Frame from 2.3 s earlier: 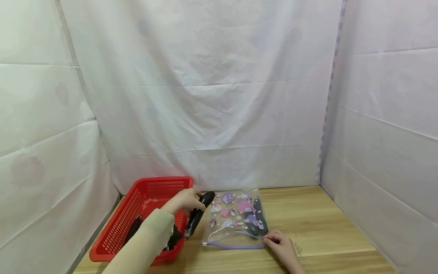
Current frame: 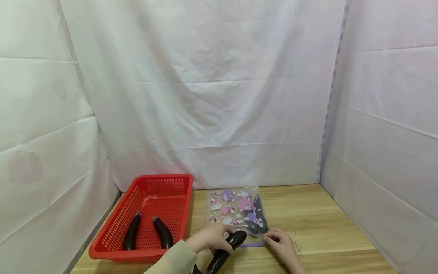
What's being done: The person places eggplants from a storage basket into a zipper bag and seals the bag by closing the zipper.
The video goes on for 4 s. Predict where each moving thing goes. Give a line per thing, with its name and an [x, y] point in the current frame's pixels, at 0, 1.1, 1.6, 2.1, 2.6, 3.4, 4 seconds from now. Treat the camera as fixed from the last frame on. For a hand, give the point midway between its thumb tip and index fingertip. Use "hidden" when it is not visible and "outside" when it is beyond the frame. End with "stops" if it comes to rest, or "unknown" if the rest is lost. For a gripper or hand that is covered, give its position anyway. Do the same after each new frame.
dark purple eggplant: [224, 252] [229, 250] [231, 248] [233, 245] [234, 244] stops

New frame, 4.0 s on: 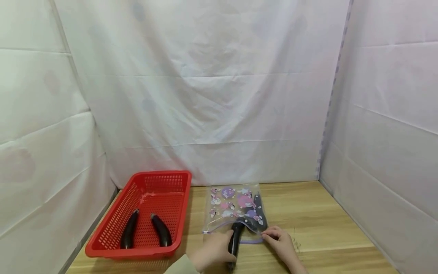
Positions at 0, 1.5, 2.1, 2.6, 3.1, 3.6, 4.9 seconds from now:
dark purple eggplant: [235, 240] [240, 229] [242, 224] [242, 221] [242, 218] stops
left hand: [234, 251] [241, 235] [243, 230] [242, 226] [244, 231] [243, 223] [238, 232]

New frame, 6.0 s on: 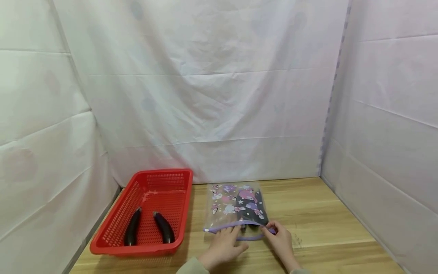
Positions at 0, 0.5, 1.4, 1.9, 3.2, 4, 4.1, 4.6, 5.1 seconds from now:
dark purple eggplant: [133, 227] [133, 227] [133, 227] [133, 227] [133, 227] [134, 225] [135, 225] [137, 226] [143, 223]
left hand: [246, 235] [243, 245] [215, 227] [195, 206] [142, 212] [138, 218] [138, 219] [139, 223] [145, 217]

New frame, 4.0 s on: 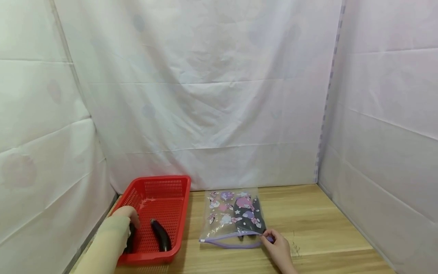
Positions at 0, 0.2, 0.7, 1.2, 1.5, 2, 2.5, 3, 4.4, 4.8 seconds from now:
dark purple eggplant: [131, 233] [131, 233] [134, 234] [140, 230] [142, 228] [142, 227] [141, 227] [141, 227] [139, 219] [142, 216]
left hand: [135, 225] [135, 226] [136, 231] [142, 225] [144, 221] [145, 220] [144, 222] [143, 222] [143, 215] [145, 212]

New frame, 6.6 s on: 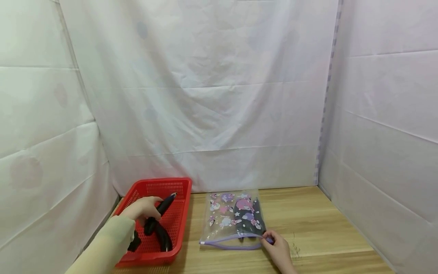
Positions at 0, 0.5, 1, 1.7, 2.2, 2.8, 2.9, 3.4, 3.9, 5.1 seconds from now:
dark purple eggplant: [157, 213] [163, 213] [169, 214] [181, 215] [190, 220] [197, 225] [199, 227] [204, 233] [208, 238] [215, 258]
left hand: [160, 213] [166, 213] [172, 214] [184, 215] [193, 220] [201, 226] [202, 227] [207, 233] [212, 238] [218, 261]

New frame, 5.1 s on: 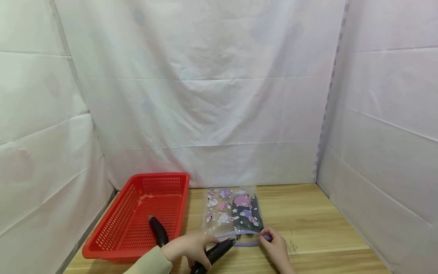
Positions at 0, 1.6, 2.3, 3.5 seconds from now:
dark purple eggplant: [211, 256] [214, 250] [219, 246] [222, 243]
left hand: [214, 259] [212, 260] [223, 248] [228, 238]

